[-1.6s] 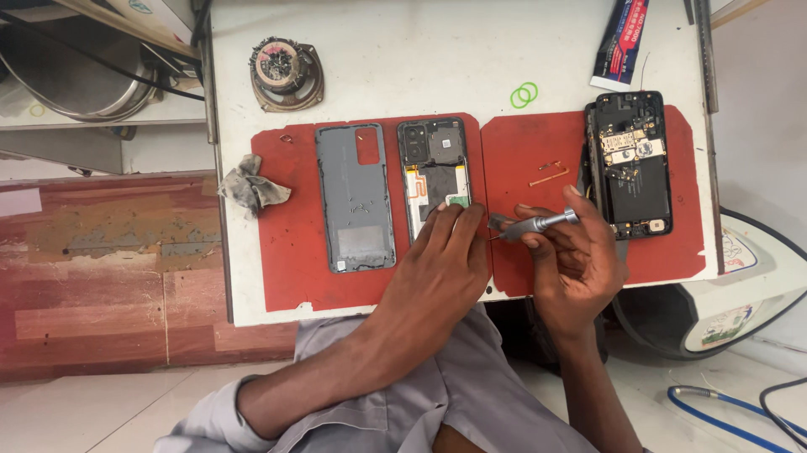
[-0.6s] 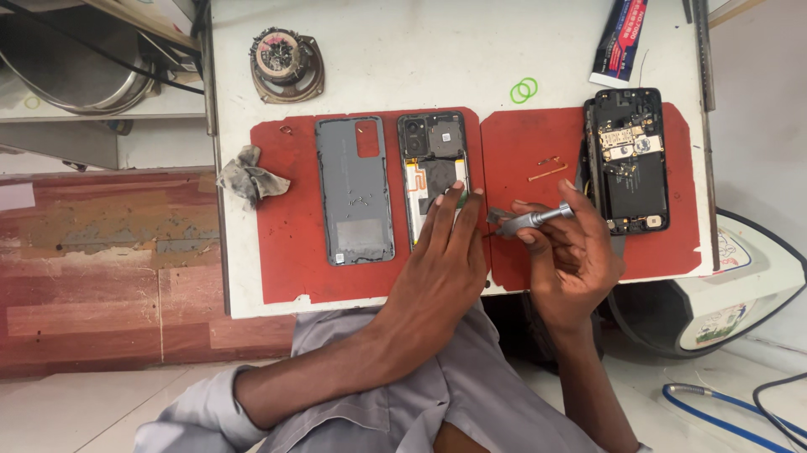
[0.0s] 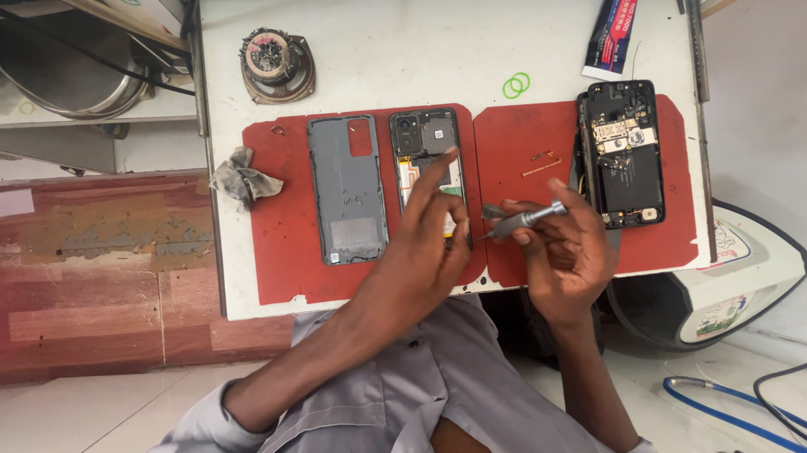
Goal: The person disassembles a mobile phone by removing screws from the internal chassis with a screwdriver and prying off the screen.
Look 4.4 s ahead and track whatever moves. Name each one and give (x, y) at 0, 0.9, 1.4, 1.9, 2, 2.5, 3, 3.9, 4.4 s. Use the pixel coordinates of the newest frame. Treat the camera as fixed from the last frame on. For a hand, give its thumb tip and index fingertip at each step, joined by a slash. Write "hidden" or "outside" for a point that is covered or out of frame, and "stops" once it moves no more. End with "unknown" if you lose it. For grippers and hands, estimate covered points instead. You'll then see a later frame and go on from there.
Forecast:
silver precision screwdriver: (523, 219) (507, 211) (516, 203) (535, 185) (544, 189) (562, 182) (800, 308) (519, 203) (490, 229)
left hand: (465, 232)/(460, 213) (345, 190)/(346, 185) (366, 200)/(337, 198) (457, 272)/(451, 232) (467, 271)/(457, 228) (466, 255)/(472, 209) (466, 261)/(460, 217) (456, 258)/(460, 226) (447, 254)/(456, 222)
right hand: (521, 227)/(555, 181) (481, 248)/(487, 235) (500, 231)/(504, 229) (504, 208)/(504, 219) (510, 211)/(510, 220) (527, 197)/(522, 210) (780, 262)/(770, 270) (500, 214)/(536, 152) (471, 238)/(502, 207)

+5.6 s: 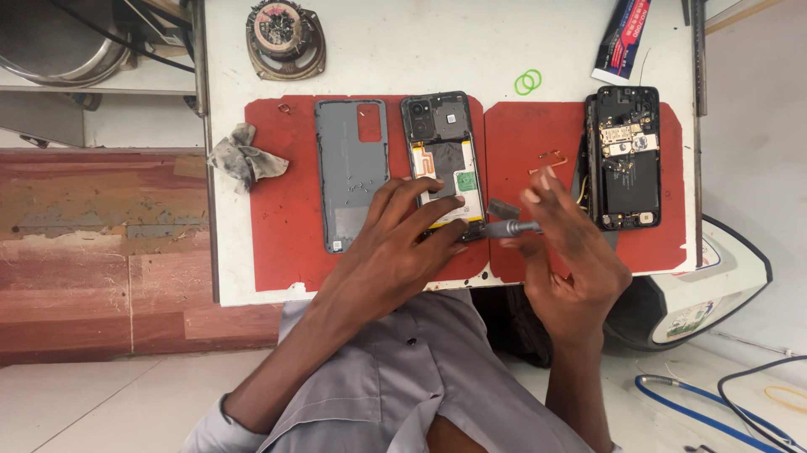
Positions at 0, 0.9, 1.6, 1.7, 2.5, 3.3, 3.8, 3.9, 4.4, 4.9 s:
silver precision screwdriver: (507, 229) (504, 231) (539, 215) (536, 215) (493, 237) (499, 232) (500, 240) (502, 238) (508, 233) (512, 223)
left hand: (456, 253)/(456, 228) (451, 226)/(449, 215) (445, 234)/(454, 222) (425, 223)/(427, 209) (379, 190)/(369, 181) (459, 250)/(450, 224) (453, 260)/(458, 204) (454, 261)/(457, 207) (453, 260)/(456, 211) (458, 257)/(458, 230)
right hand: (530, 225)/(533, 189) (535, 228)/(520, 187) (533, 228)/(588, 174) (525, 225)/(571, 172) (476, 244)/(499, 223) (500, 242)/(512, 203) (532, 232)/(516, 209) (517, 240)/(522, 209) (548, 230)/(531, 192) (517, 227)/(544, 180)

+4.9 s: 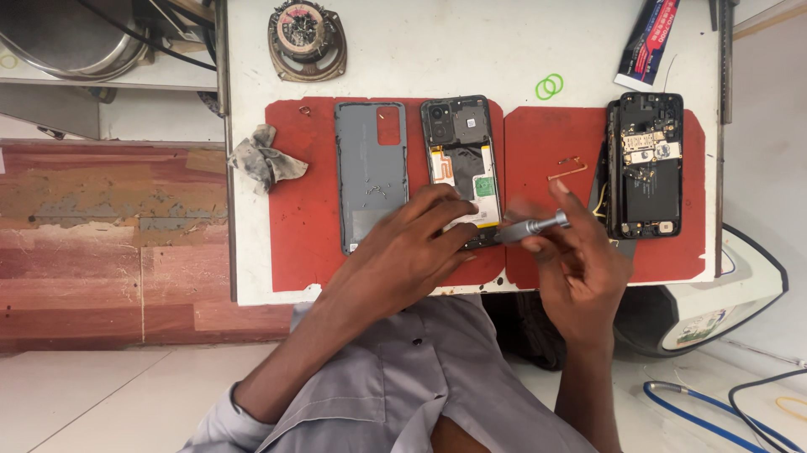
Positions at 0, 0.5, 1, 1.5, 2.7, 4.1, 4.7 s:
silver precision screwdriver: (527, 228) (538, 224) (505, 234) (469, 243) (495, 244) (523, 227) (514, 223)
left hand: (471, 261)/(471, 234) (424, 226)/(429, 214) (395, 207)/(378, 193) (456, 257)/(460, 230) (448, 258)/(441, 207) (474, 254)/(470, 233) (469, 257)/(466, 234)
right hand: (532, 232)/(561, 185) (538, 232)/(579, 182) (514, 230)/(527, 198) (477, 252)/(479, 240) (508, 243)/(516, 213) (515, 234)/(570, 179) (517, 229)/(546, 174)

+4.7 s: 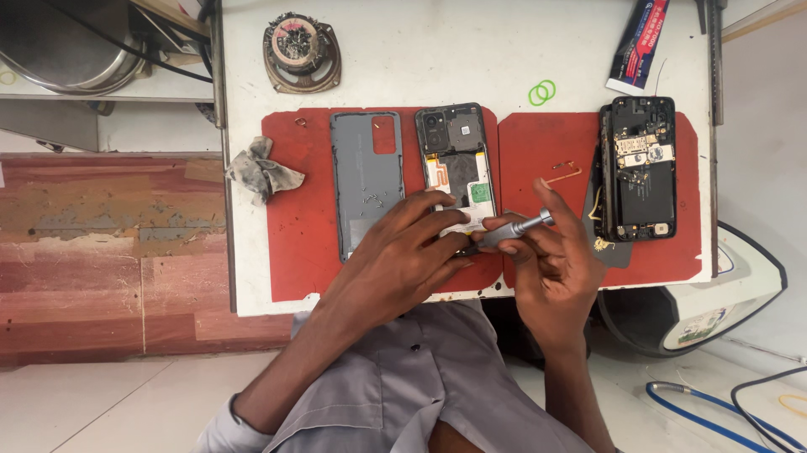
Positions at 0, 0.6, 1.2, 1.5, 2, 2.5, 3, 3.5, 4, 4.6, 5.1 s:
silver precision screwdriver: (512, 230) (489, 248) (506, 241) (508, 240) (507, 236) (514, 233) (537, 230) (521, 232) (511, 231) (513, 230) (483, 252)
left hand: (468, 265)/(464, 242) (467, 265)/(457, 244) (467, 264)/(459, 242) (468, 265)/(458, 246) (468, 266)/(458, 241) (464, 259)/(458, 245) (461, 259)/(459, 248) (428, 273)/(448, 254) (458, 269)/(452, 247) (435, 270)/(453, 255) (431, 269)/(449, 256)
right hand: (515, 236)/(542, 182) (519, 242)/(495, 219) (511, 245)/(533, 202) (519, 244)/(538, 196) (520, 240)/(537, 193) (517, 236)/(547, 191) (527, 233)/(571, 185) (517, 236)/(552, 187) (512, 235)/(539, 185) (514, 236)/(542, 187) (506, 254)/(490, 234)

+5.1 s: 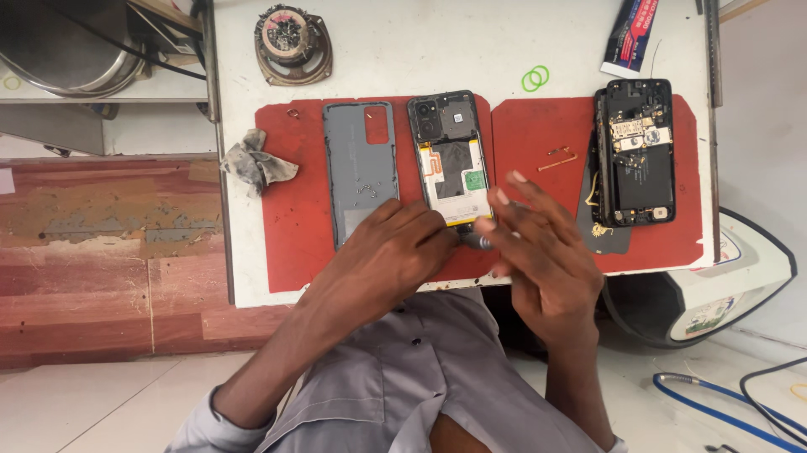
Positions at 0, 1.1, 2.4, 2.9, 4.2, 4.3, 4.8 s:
silver precision screwdriver: (479, 239) (513, 224) (517, 220) (483, 219) (436, 239) (437, 239) (447, 241)
left hand: (428, 258)/(446, 245) (458, 251)/(454, 241) (452, 241)/(459, 225) (363, 197)/(356, 183) (427, 259)/(436, 229) (425, 262)/(433, 229) (431, 255)/(428, 232)
right hand: (503, 241)/(485, 220) (511, 232)/(545, 182) (514, 224)/(544, 174) (481, 226)/(509, 171) (445, 251)/(437, 244) (472, 246)/(448, 236) (485, 237)/(451, 221)

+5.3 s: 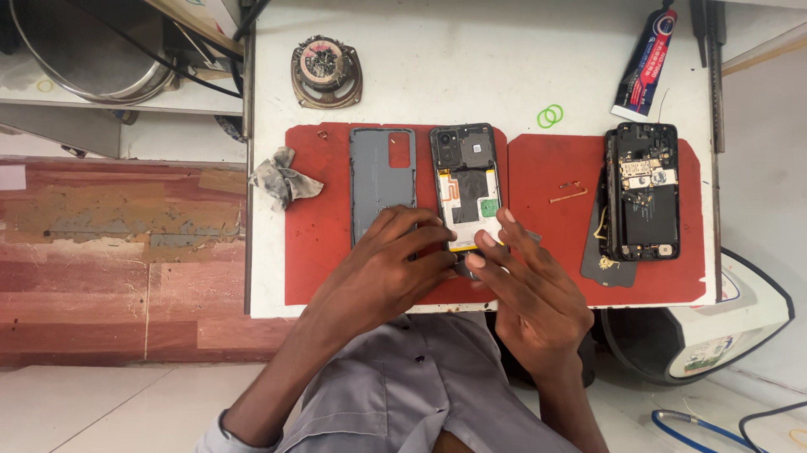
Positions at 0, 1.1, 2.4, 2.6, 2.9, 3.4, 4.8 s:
silver precision screwdriver: (467, 266) (483, 258) hidden hidden (467, 260) (476, 257) (490, 244)
left hand: (448, 278)/(446, 258) (451, 277)/(444, 256) (418, 255)/(415, 237) (442, 270)/(445, 237) (450, 276)/(447, 255) stops
right hand: (488, 264)/(476, 256) (491, 266)/(502, 221) (463, 268)/(448, 246) (490, 261)/(449, 239) (506, 255)/(476, 229) (497, 254)/(490, 227) (490, 248)/(512, 203)

